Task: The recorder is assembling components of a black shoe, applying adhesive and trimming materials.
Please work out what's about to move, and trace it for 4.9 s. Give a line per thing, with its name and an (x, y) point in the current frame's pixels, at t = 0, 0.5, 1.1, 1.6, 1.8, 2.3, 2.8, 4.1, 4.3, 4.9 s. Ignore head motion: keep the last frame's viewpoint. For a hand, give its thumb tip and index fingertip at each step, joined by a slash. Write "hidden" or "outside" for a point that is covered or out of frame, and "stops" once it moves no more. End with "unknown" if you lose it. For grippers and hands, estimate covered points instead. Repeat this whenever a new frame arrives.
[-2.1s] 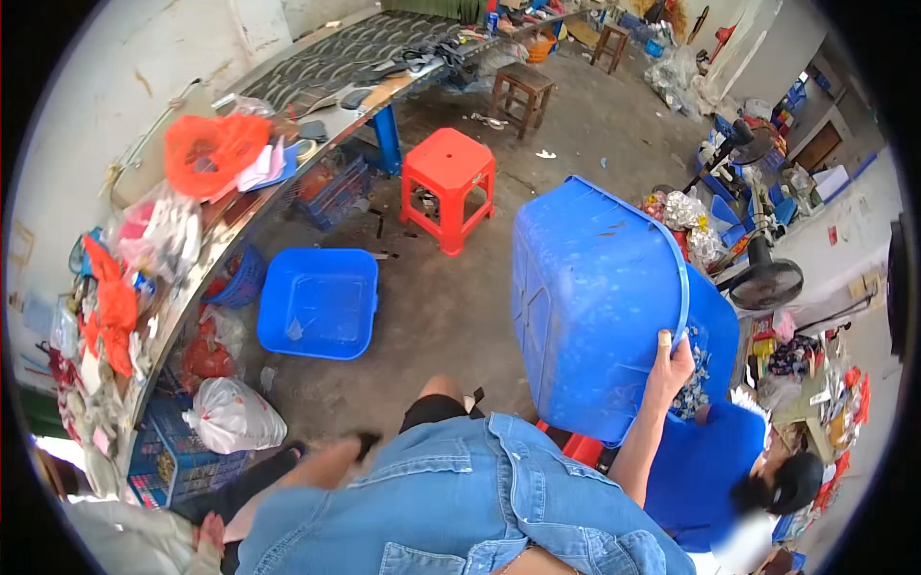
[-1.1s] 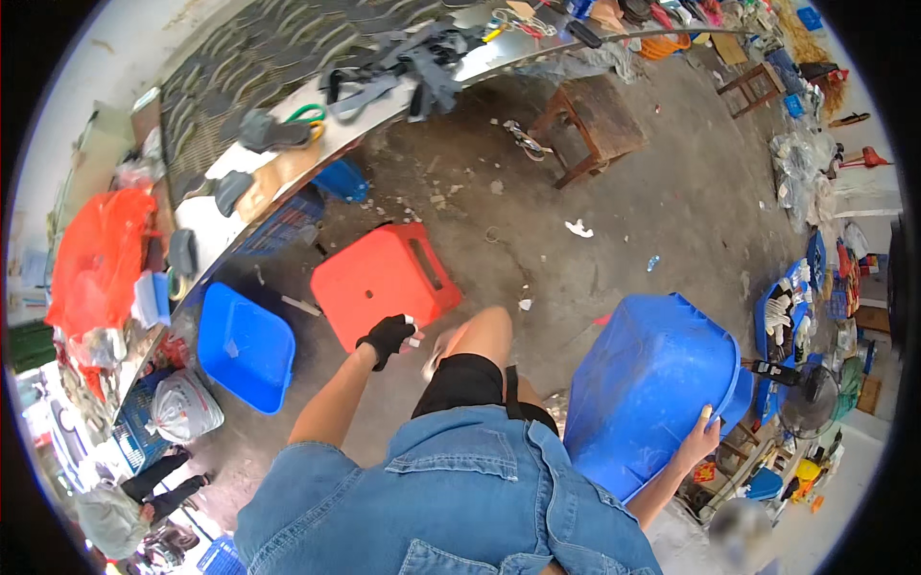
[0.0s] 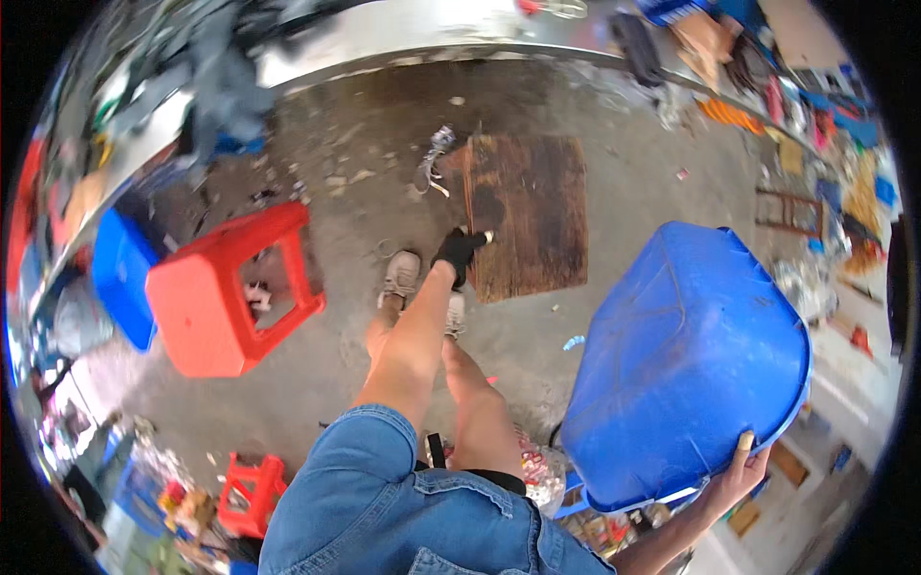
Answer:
large blue plastic tub: (688, 367) (483, 362) (385, 314) (344, 309) (239, 303) stops
brown wooden stool: (525, 216) (465, 231) hidden hidden hidden (331, 248) (331, 248) (331, 248) (331, 248) hidden
red plastic stool: (230, 295) (230, 295) (230, 295) (230, 295) (230, 295) (224, 258) (220, 256) (180, 262) stops
bunch of black leather strips: (209, 72) (209, 72) (209, 72) (209, 72) (209, 72) (224, 29) (413, 312) (286, 332) stops
black slide sandal: (97, 126) (97, 126) (97, 126) (97, 126) (97, 126) (97, 126) (97, 126) (73, 136) (130, 58) (283, 7)
left hand: (483, 234)/(473, 234) (366, 319)/(360, 312) (206, 467)/(209, 463) (134, 399)/(137, 395) (107, 337)/(108, 333) (152, 281)/(154, 270) (156, 263)/(158, 255) unknown
right hand: (749, 436)/(754, 422) (469, 445)/(494, 422) (243, 272)/(258, 265) (226, 258)/(258, 239) (156, 225)/(156, 172) (215, 19)/(212, 7) (469, 372)/(510, 336) (72, 186)/(67, 154) (122, 126)/(128, 82) (76, 158)/(75, 137)

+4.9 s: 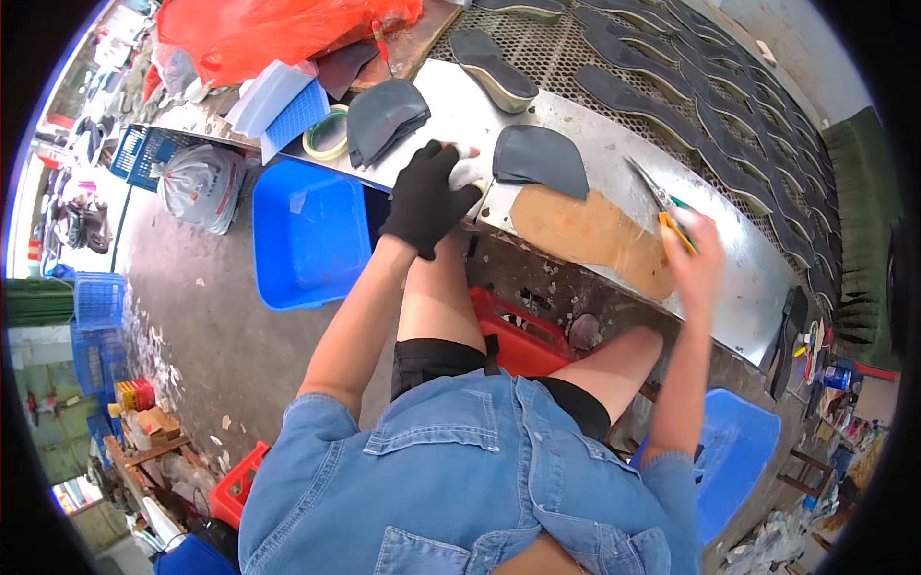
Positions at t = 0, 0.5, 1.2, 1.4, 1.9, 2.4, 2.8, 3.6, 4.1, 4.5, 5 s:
large blue plastic tub: (722, 457) (722, 457) (722, 457) (722, 457) (722, 457) (722, 457) (722, 457) (722, 457) (722, 457) (722, 457) (694, 480)
stack of dark grey leather pieces: (540, 158) (549, 162) (433, 149) (195, 111) hidden hidden hidden hidden hidden hidden hidden
black wedge shoe sole: (494, 68) (494, 68) (494, 68) (494, 68) (494, 68) (494, 68) (552, 173) (566, 180) stops
black leather strip: hidden hidden hidden hidden hidden hidden hidden hidden (758, 468) (706, 393) (652, 346)
left hand: (480, 189)/(473, 162) (531, 173)/(507, 140) (389, 157)/(382, 117) (186, 139)/(178, 123) (215, 123)/(205, 121) (195, 138)/(198, 129) (517, 444)/(609, 408) (623, 389)/(625, 378) (669, 393)/(671, 389) (706, 373)/(707, 369) (642, 333)/(646, 326)
right hand: (679, 237)/(693, 218) (560, 186)/(584, 164) (476, 168)/(481, 124) (494, 166)/(492, 148) (516, 186)/(515, 179) (495, 93)/(532, 52) (602, 251)/(622, 207) (677, 454)/(680, 464) (752, 469)/(758, 459) (689, 416)/(700, 397) (642, 458)/(660, 452)

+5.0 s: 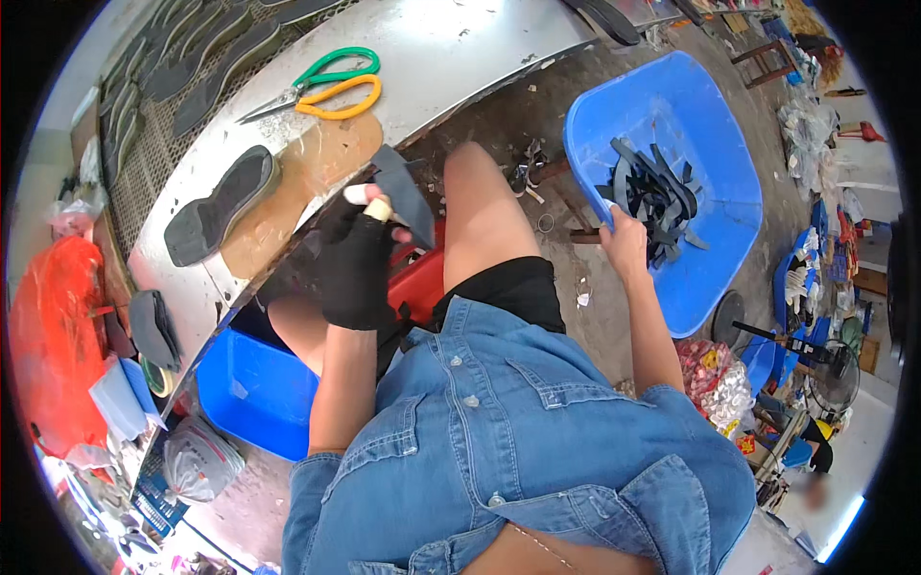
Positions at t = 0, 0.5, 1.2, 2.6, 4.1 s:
large blue plastic tub: (665, 187) (633, 193) stops
black leather strip: (403, 194) (354, 169) (340, 193) (297, 209) (187, 358)
left hand: (376, 203)/(374, 193) (367, 204)/(364, 197) (355, 215)/(362, 204) (315, 235)/(292, 221) (173, 371)/(178, 329)
right hand: (599, 228)/(606, 204) (421, 178)/(407, 154) (382, 196)/(364, 181) (324, 215)/(299, 190) (248, 174)/(230, 145)

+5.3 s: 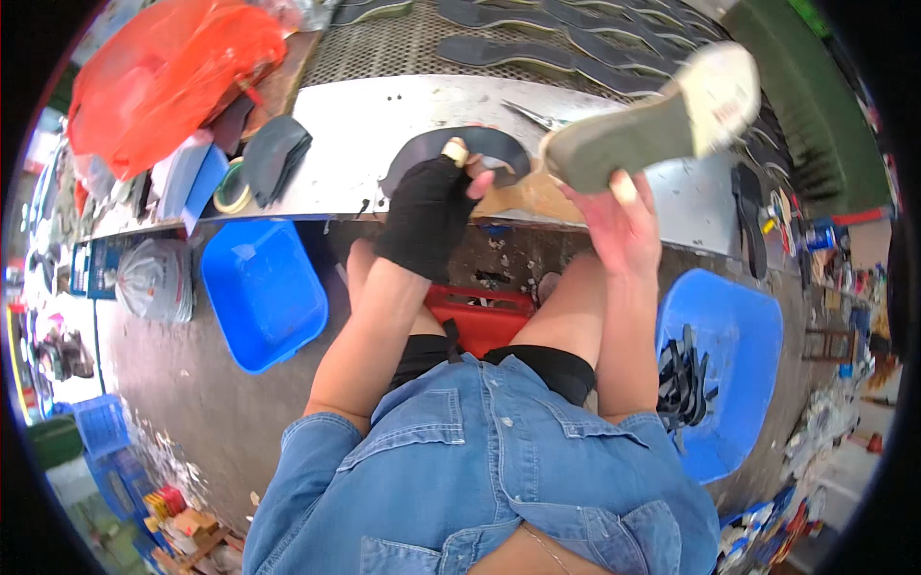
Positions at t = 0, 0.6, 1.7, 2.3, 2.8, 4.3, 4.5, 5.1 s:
black wedge shoe sole: (651, 126) (590, 341) (561, 330) (582, 286) (564, 286) (546, 255) (506, 250) (627, 72)
black leather strip: (458, 147) (453, 159) (464, 145) (469, 141) (496, 169) (498, 189) (496, 162) (475, 128)
left hand: (452, 143)/(468, 134) (470, 155)/(495, 138) (457, 142)/(500, 119) (462, 157)/(453, 126) (497, 178)/(505, 140) (489, 249)/(465, 181) (475, 264)/(452, 163) (492, 207)/(487, 106)
right hand: (615, 178)/(610, 142) (561, 224)/(570, 177) (535, 224)/(541, 187) (563, 194)/(574, 156) (555, 189)/(567, 148) (559, 187)/(563, 160) (556, 188)/(558, 159) (532, 183)/(542, 138)

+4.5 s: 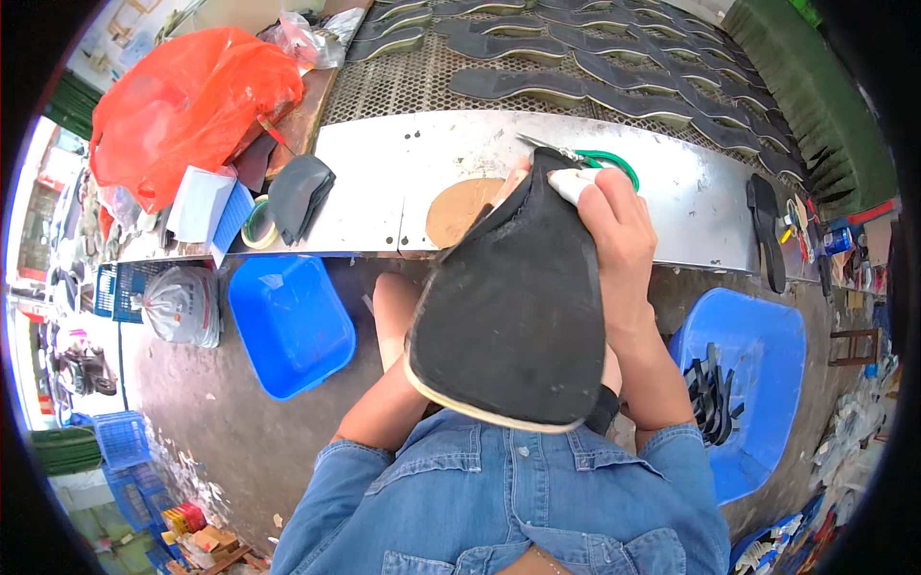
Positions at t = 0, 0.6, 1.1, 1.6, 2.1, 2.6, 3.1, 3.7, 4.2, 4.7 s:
black wedge shoe sole: (518, 295) (630, 105) (528, 147) (431, 236) (458, 321) (510, 316) (546, 295) (547, 286) (549, 272) (535, 273)
black leather strip: (507, 208) (487, 173) (474, 152) (480, 190) (581, 171) (581, 177) (580, 167) (584, 174) (576, 171) (571, 174)
left hand: (490, 309)/(463, 216) (503, 255)/(494, 154) (422, 185)/(390, 80) (500, 231)/(474, 186) (514, 270)/(508, 240) (538, 255)/(544, 231) (547, 229)/(551, 204) (535, 204)/(537, 180) (528, 193)/(528, 173) (516, 192)/(520, 170)
right hand: (567, 226)/(567, 199) (545, 222)/(552, 176) (532, 252)/(540, 200) (569, 267)/(550, 250) (621, 178)/(612, 164) (614, 201)/(615, 180) (604, 216)/(611, 189) (604, 252)/(613, 230) (602, 262)/(607, 230) (622, 249)/(613, 225)

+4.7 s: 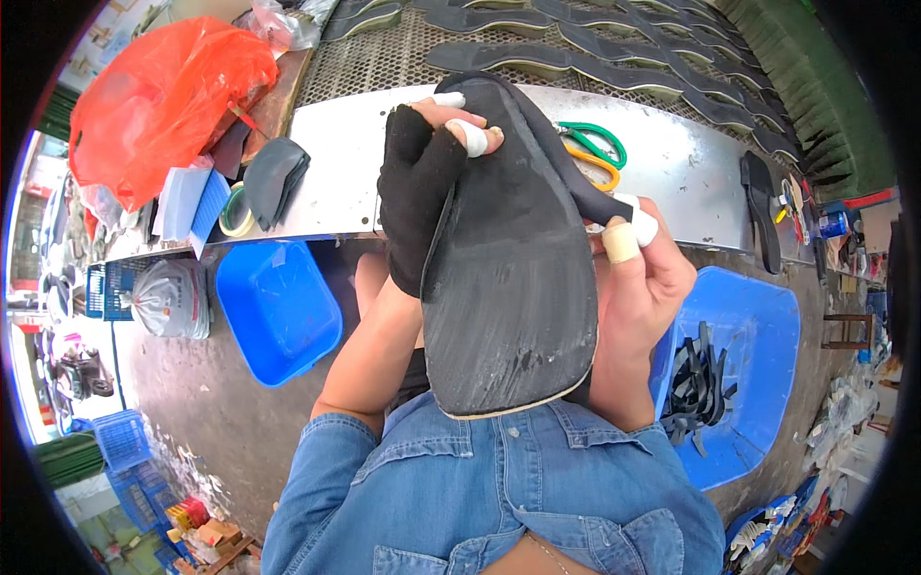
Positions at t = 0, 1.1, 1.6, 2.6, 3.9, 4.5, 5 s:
black wedge shoe sole: (511, 252) (452, 253) (421, 234) (521, 203) (501, 174) (458, 137) (507, 200)
black leather strip: (550, 144) (525, 171) (490, 175) (571, 208) (533, 152) (521, 183) (521, 194)
left hand: (489, 165)/(491, 140) (487, 192)/(478, 162) (416, 146)/(426, 140) (315, 146)/(323, 125) (498, 159)/(502, 138) (464, 192)/(489, 148) (457, 234)/(526, 213)
right hand: (608, 225)/(597, 199) (549, 198)/(541, 173) (480, 259)/(511, 158) (608, 211)/(606, 139) (568, 178)/(576, 138) (539, 207)/(595, 150) (548, 182)/(558, 149)

